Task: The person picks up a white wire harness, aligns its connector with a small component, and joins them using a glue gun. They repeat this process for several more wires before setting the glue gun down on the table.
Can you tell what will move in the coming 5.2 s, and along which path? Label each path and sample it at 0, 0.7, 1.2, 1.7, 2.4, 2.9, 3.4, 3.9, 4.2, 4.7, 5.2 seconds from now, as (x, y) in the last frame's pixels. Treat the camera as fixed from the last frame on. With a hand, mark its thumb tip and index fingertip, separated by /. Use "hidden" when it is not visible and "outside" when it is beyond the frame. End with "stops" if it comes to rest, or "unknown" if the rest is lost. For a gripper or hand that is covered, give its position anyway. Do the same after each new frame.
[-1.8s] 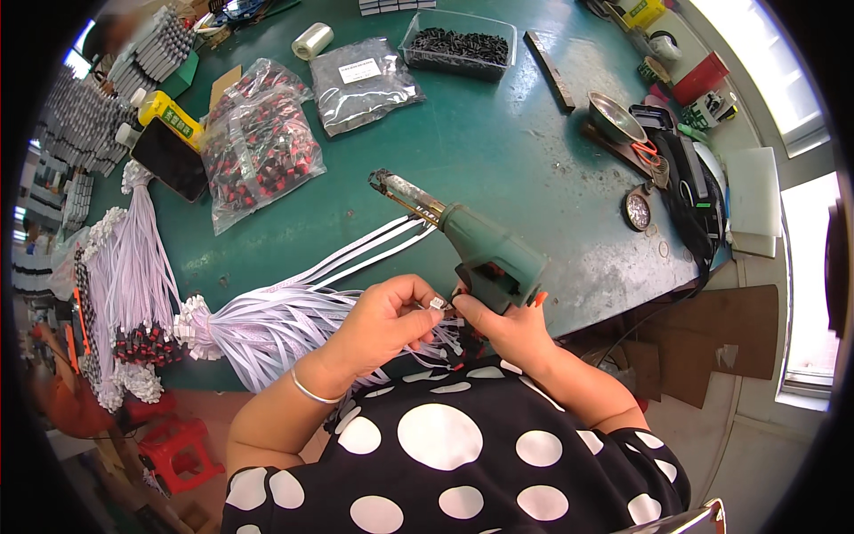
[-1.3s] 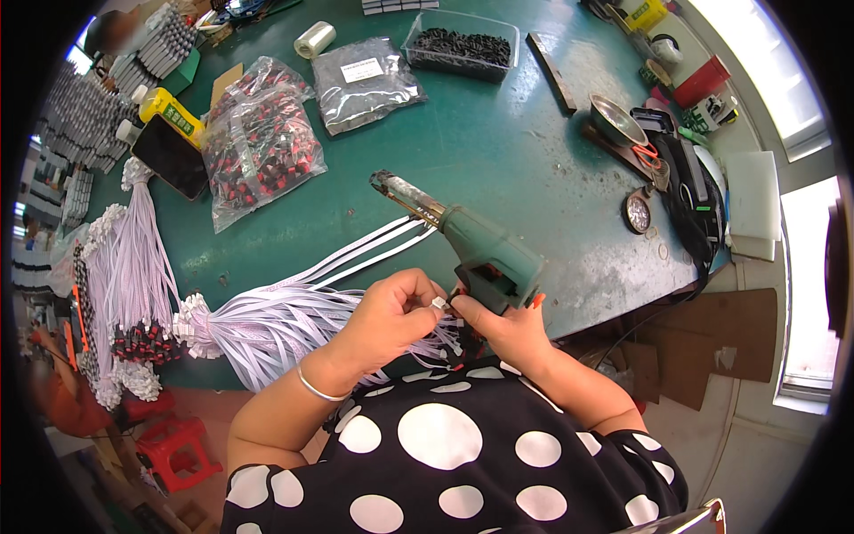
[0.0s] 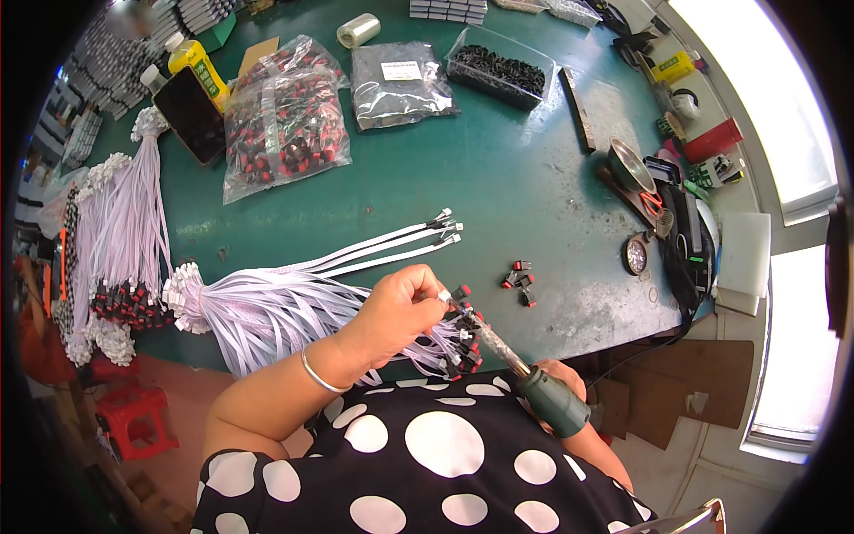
green soldering gun: (542, 391) (508, 281) (525, 267) (516, 284) (556, 295) (539, 297) (605, 272) (592, 275) (584, 273) (532, 254) (511, 259)
white wire harness: (435, 299) (436, 318) (425, 312) (428, 307) (422, 318) (412, 313) (412, 313) hidden hidden hidden hidden
white wire harness: (387, 259) (387, 259) (387, 259) (387, 259) (387, 259) (387, 259) (387, 259) (438, 260) (433, 290) (430, 319) (413, 310)
small red and black switch: (462, 292) (463, 312) (474, 313) (467, 316) (463, 308) (463, 308) (463, 308) (463, 308) (463, 308) hidden hidden
small red and black switch: hidden hidden hidden hidden hidden hidden (548, 302) (537, 312) (530, 315) (484, 310) (465, 315)
left hand: (444, 306)/(433, 305) (447, 323)/(438, 322) (443, 328)/(439, 314) (449, 313)/(443, 299) (430, 366)/(444, 346) (424, 272)/(419, 261) (427, 264)/(421, 255) (426, 267)/(424, 256) (423, 288)/(416, 287) (441, 329)/(443, 299) (425, 314)/(428, 315)
right hand: (540, 413)/(529, 392) (472, 328)/(481, 291) (482, 318)/(484, 300) (473, 322)/(480, 303) (556, 309)/(584, 277) (546, 307)/(575, 277) (553, 314)/(572, 276) (541, 321)/(556, 278) (536, 322)/(548, 277) (495, 315)/(493, 294) (468, 325)/(473, 291)

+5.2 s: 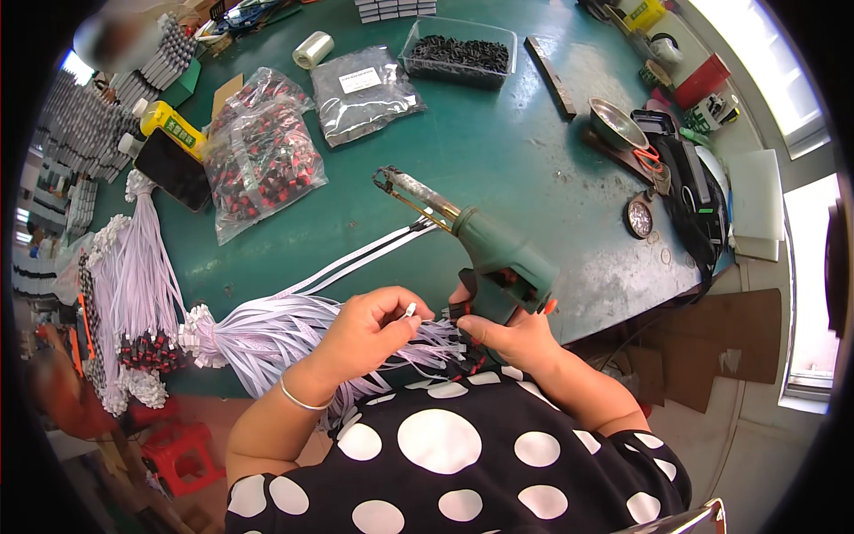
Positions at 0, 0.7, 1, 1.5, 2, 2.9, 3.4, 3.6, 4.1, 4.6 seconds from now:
green soldering gun: (496, 248) (484, 251) (479, 251) (553, 292) (564, 379) (598, 314) (500, 243) (501, 245) (492, 258) (499, 251)
white wire harness: (406, 315) (414, 322) (415, 322) (412, 305) (413, 298) (416, 310) (399, 308) (412, 321) (412, 322) (427, 328)
small red and black switch: (458, 312) (451, 313) (451, 313) (449, 297) (448, 288) (449, 299) (460, 307) (459, 308) (449, 317) (459, 315)
left hand: (418, 317)/(423, 317) (428, 325)/(420, 324) (424, 329)/(428, 325) (426, 312)/(423, 311) (429, 300)/(424, 304) (427, 312)/(423, 315) (426, 313)/(423, 311) (431, 326)/(421, 310) (432, 327)/(425, 292) (431, 326)/(429, 309)
right hand: (462, 323)/(463, 287) (460, 311)/(463, 292) (459, 311)/(462, 297) (514, 335)/(509, 304) (544, 394)/(546, 370) (544, 342)/(541, 313) (467, 309)/(466, 292) (468, 308)/(467, 292) (457, 321)/(462, 301) (474, 300)/(477, 290)

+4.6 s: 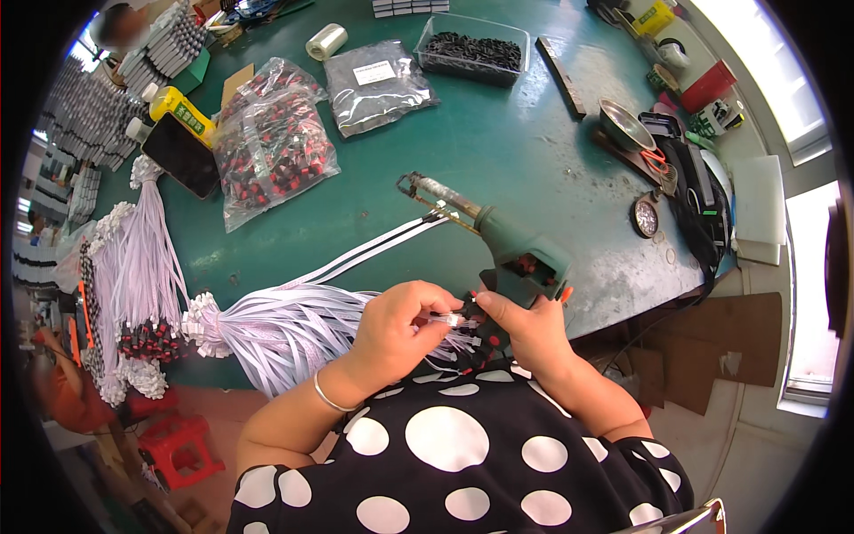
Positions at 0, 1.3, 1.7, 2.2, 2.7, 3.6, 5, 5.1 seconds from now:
green soldering gun: (512, 244) (494, 309) (495, 310) (494, 313) (581, 344) (563, 375) (512, 261) (512, 264)
white wire harness: (440, 319) (437, 311) (434, 306) (436, 308) (432, 295) (432, 285) (436, 304) (436, 305)
small red and black switch: (471, 307) hidden hidden hidden (463, 290) (461, 279) (473, 308) (472, 310)
left hand: (443, 318)/(442, 300) (448, 317)/(441, 318) (446, 318)/(440, 315) (452, 316)/(448, 317) (445, 299)/(441, 300) (445, 289)/(440, 293) (447, 314)/(443, 307) (447, 314)/(442, 308)
right hand: (486, 292)/(489, 283) (467, 334)/(472, 295) (471, 333)/(474, 293) (468, 335)/(469, 296) (541, 344)/(546, 303) (540, 377)/(541, 362) (475, 318)/(480, 293) (472, 320)/(477, 296)

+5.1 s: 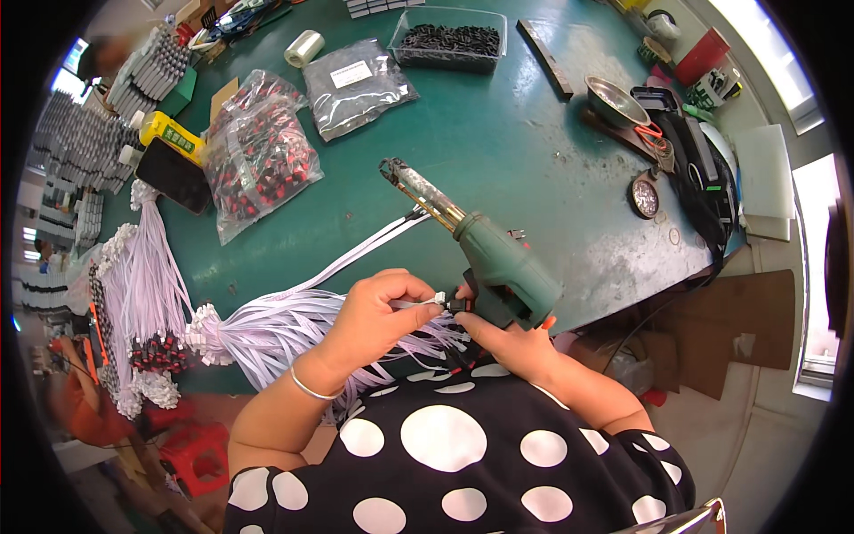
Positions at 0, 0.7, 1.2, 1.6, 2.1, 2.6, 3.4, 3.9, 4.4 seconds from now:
green soldering gun: (496, 256) (606, 229) (506, 243) (540, 224) (607, 211) (535, 231) (493, 238) (524, 230) (493, 236)
white wire harness: (422, 303) (434, 319) hidden hidden hidden hidden hidden hidden hidden
white wire harness: (367, 248) (367, 248) (367, 248) (395, 223) (391, 224) (416, 287) (410, 308) (421, 314) (420, 317)
small red and black switch: hidden hidden hidden hidden (546, 262) (482, 296) (448, 306) (469, 303) (461, 312)
left hand: (433, 311)/(429, 305) (427, 353)/(439, 319) (384, 236)/(385, 217) (379, 225)/(381, 218) (379, 226)/(384, 209) (417, 297)/(418, 295) (430, 326)/(427, 299) (425, 324)/(423, 311) (429, 328)/(424, 319)
right hand: (458, 316)/(463, 291) (563, 269)/(561, 252) (537, 271)/(535, 213) (549, 255)/(571, 201) (550, 266)/(561, 235) (487, 312)/(486, 263) (448, 318)/(456, 271) (476, 318)/(476, 272) (462, 312)/(469, 271)

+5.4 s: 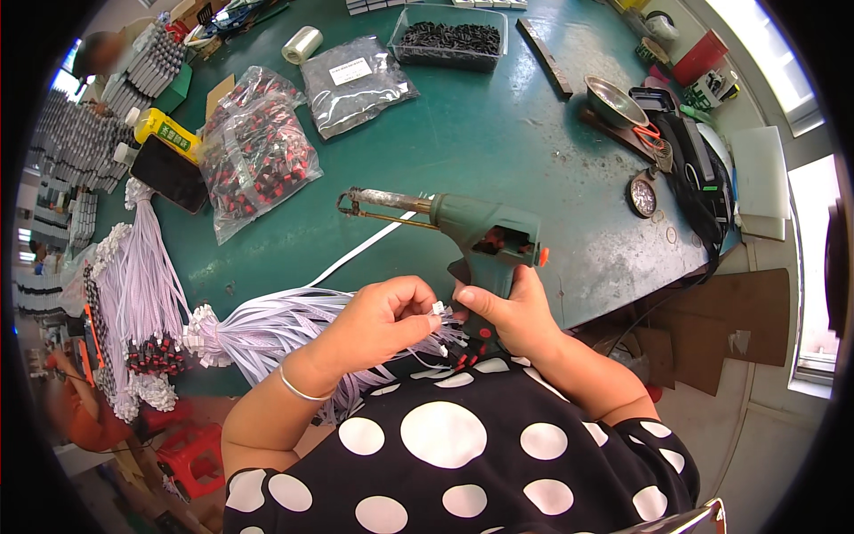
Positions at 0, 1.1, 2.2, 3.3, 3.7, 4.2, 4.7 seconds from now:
green soldering gun: (482, 231) (582, 359) (616, 311) (494, 224) (488, 226) (504, 249) (495, 229)
white wire harness: (430, 312) (426, 279) (428, 279) (409, 278) (404, 278) (400, 280) (413, 288)
small red and black switch: (458, 306) (451, 271) (451, 270) (453, 284) (450, 285) (444, 288) (452, 282)
left hand: (433, 320)/(429, 317) (434, 287)/(423, 288) (431, 288)/(422, 287) (417, 292)/(426, 284) (423, 297)/(415, 281) (421, 291)/(401, 274) (422, 297)/(423, 285)
right hand: (461, 288)/(469, 261) (556, 368)/(554, 340) (568, 348)/(555, 301) (457, 287)/(457, 275) (452, 288)/(455, 276) (465, 297)/(465, 260) (462, 287)/(466, 275)

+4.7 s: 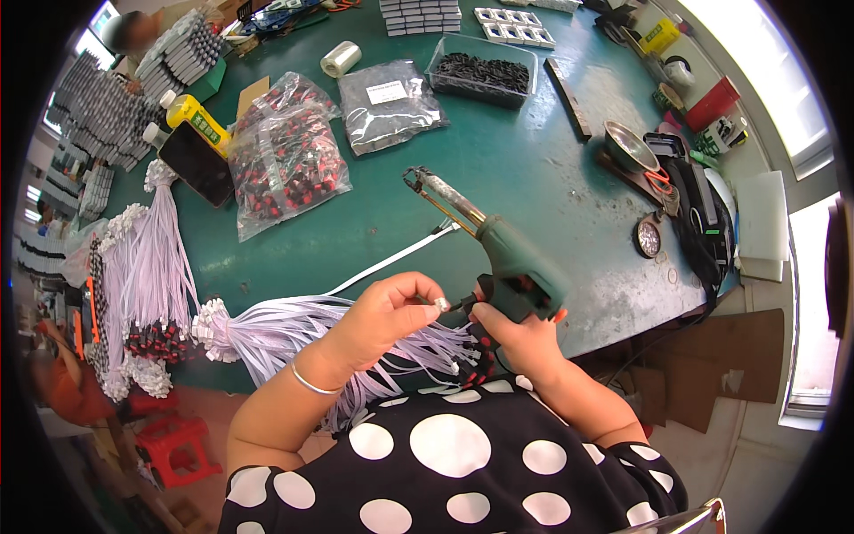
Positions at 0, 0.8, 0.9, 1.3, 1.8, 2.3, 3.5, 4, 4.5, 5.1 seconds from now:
green soldering gun: (512, 258) (501, 253) (500, 255) (509, 254) (568, 385) (561, 380) (527, 258) (525, 266) (515, 277) (526, 259)
white wire harness: (432, 306) (440, 302) (441, 303) (443, 296) (439, 285) (438, 284) (436, 309) (445, 311) (447, 309) (454, 315)
small red and black switch: (468, 303) (472, 305) (470, 303) (470, 292) (463, 281) (461, 281) (487, 308) (484, 313) stops
left hand: (441, 314)/(441, 304) (444, 314)/(439, 311) (448, 312)/(443, 307) (450, 305)/(441, 304) (445, 293)/(439, 295) (444, 293)/(438, 292) (444, 318)/(444, 305) (452, 320)/(453, 308) (453, 319)/(454, 313) (454, 320)/(458, 316)
right hand: (477, 309)/(481, 298) (471, 305)/(476, 291) (471, 305)/(476, 289) (481, 298)/(480, 285) (552, 409)/(549, 376) (542, 387)/(541, 377) (492, 314)/(496, 302) (491, 321)/(497, 301) (477, 329)/(499, 288) (492, 308)/(492, 302)

